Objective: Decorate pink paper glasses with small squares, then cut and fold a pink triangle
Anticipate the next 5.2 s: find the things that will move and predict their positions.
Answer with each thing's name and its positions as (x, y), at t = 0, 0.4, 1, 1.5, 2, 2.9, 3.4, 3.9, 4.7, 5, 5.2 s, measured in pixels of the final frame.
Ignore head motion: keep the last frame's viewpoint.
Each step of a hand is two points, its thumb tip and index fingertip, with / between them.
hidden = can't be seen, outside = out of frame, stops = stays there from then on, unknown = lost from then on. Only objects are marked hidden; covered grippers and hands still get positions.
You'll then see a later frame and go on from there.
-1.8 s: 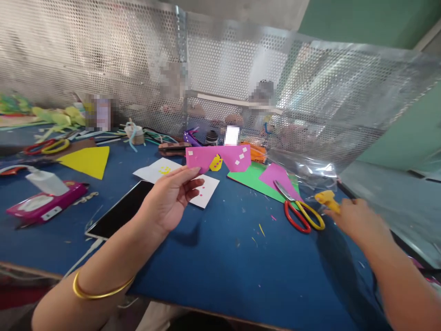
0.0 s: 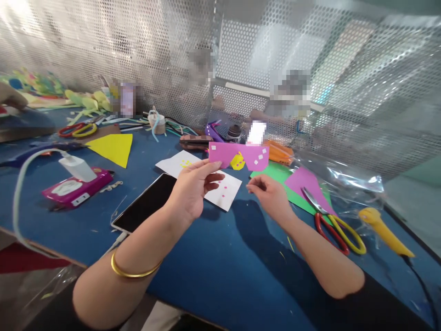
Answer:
pink paper glasses: (238, 153) (283, 192) (297, 210) (291, 210) (285, 208) (288, 206) (288, 205) (289, 214) (283, 212) stops
left hand: (224, 163)/(221, 162) (266, 194)/(265, 197) (287, 216)/(279, 212) (282, 219)/(285, 220) (280, 217)/(282, 218) (281, 216)/(280, 221) (283, 217)/(282, 221) (282, 223)/(280, 222) (281, 216)/(282, 216) (281, 216)/(282, 219) (282, 216)/(281, 221)
right hand: (249, 185)/(250, 187) (320, 195)/(325, 181) (298, 210)/(297, 203) (295, 211)/(295, 205) (290, 213)/(288, 209) (297, 210)/(295, 212) (285, 216)/(284, 220) (292, 211)/(289, 216) (287, 213)/(286, 218) stops

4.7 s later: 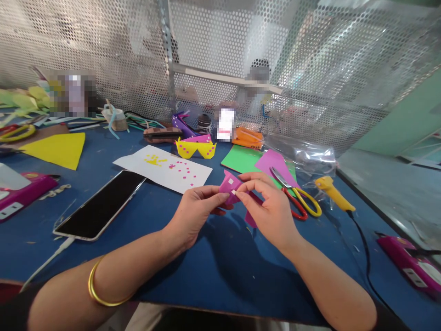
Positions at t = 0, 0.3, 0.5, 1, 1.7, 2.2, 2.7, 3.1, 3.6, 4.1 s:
pink paper glasses: (236, 190) (235, 191) (236, 192) (236, 191) (238, 196) (238, 197) (239, 199) (236, 200) (236, 201) (241, 197)
left hand: (234, 194)/(236, 195) (233, 194)/(236, 197) (234, 194)/(235, 200) (234, 193)/(233, 202) (235, 194)/(233, 202) (234, 193)/(233, 202) (230, 193)/(230, 199) (234, 195)/(230, 203) (232, 195)/(230, 203) (229, 192)/(231, 197)
right hand: (241, 191)/(239, 196) (240, 191)/(239, 195) (240, 192)/(239, 195) (239, 194)/(239, 197) (238, 192)/(242, 187) (237, 192)/(240, 189) (243, 193)/(243, 187) (239, 196)/(240, 189) (240, 196)/(240, 189) (246, 192)/(246, 186)

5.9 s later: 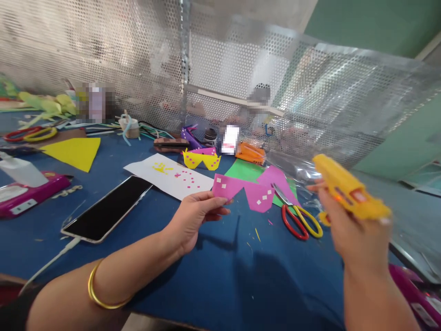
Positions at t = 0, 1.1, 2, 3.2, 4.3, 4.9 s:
yellow hot glue gun: (347, 190) (257, 237) stops
right hand: (321, 194)/(321, 193) (253, 241)/(250, 237) (253, 238)/(253, 239) stops

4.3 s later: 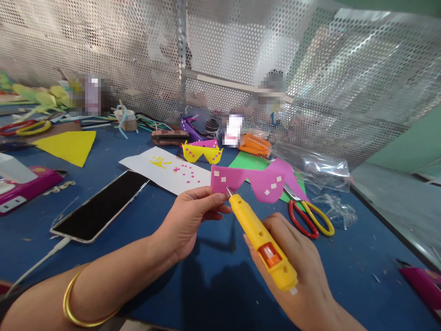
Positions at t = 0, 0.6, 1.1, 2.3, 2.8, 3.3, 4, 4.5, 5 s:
pink paper glasses: (247, 178) (246, 178) (246, 178) (234, 165) (233, 163) (183, 115) (127, 106) (145, 111) (158, 121)
yellow hot glue gun: (262, 242) (262, 242) (289, 263) (346, 193) (335, 196) (344, 210) stops
small white paper square: (223, 179) (224, 179) (224, 180) (211, 168) (210, 166) (155, 126) (99, 125) (116, 129) (131, 135)
left hand: (231, 195)/(231, 197) (232, 196)/(230, 198) (232, 195)/(230, 197) (220, 184)/(220, 180) (219, 183)/(219, 179) (169, 146)/(169, 140) (119, 142)/(117, 136) (130, 147)/(130, 141) (146, 149)/(143, 147)
right hand: (255, 241)/(260, 248) (255, 241)/(258, 244) (266, 244)/(266, 232) (336, 203)/(340, 199) (335, 203)/(342, 203) (283, 192)/(279, 190) (188, 185)/(187, 186) (189, 191)/(189, 192) (188, 191)/(188, 193)

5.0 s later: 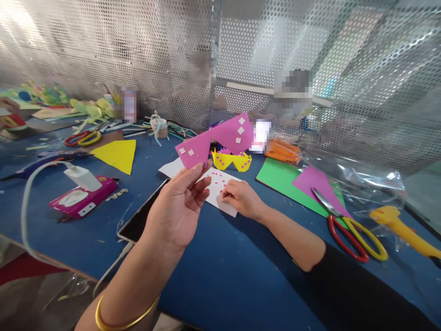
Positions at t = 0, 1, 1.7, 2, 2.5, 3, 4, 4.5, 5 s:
pink paper glasses: (214, 139) (219, 141) (218, 142) (219, 142) (221, 145) (222, 146) (225, 150) stops
small white paper square: (191, 153) (195, 154) (196, 154) (196, 155) (199, 156) (201, 157) (204, 158) stops
left hand: (202, 165)/(200, 163) (206, 168)/(205, 165) (206, 168)/(205, 165) (207, 168)/(206, 165) (208, 170)/(208, 166) (211, 170)/(211, 166) (213, 172)/(213, 168) stops
right hand: (223, 198)/(223, 201) (225, 199)/(225, 201) (228, 192)/(225, 194) (226, 214)/(224, 207) (227, 212)/(226, 209) (226, 210)/(228, 213) (230, 204)/(229, 207) (228, 207)/(228, 210) (231, 204)/(230, 208)

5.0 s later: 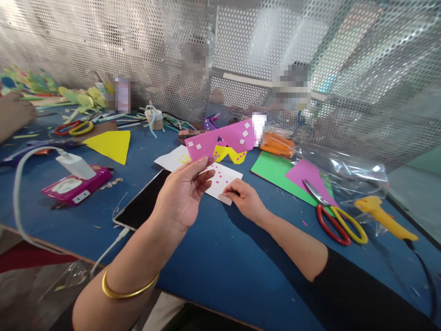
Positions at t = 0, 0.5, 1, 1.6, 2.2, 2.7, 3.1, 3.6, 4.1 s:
pink paper glasses: (220, 137) (221, 138) (223, 138) (221, 137) (221, 137) (235, 147) (238, 149) (237, 148) (234, 149)
small white paper square: (198, 146) (200, 147) (201, 147) (199, 146) (199, 146) (212, 153) (216, 156) (215, 155) (212, 153)
left hand: (208, 159)/(208, 156) (208, 160)/(209, 157) (209, 161)/(209, 157) (208, 159)/(208, 156) (208, 159)/(208, 156) (221, 166)/(220, 164) (224, 169)/(224, 167) (223, 167)/(223, 166) (222, 166)/(221, 164)
right hand: (225, 193)/(224, 197) (224, 197)/(222, 199) (221, 199)/(220, 200) (222, 199)/(220, 201) (222, 197)/(221, 199) (221, 199)/(221, 201) (221, 198)/(223, 200) (222, 198)/(222, 201) (228, 202)/(219, 201)

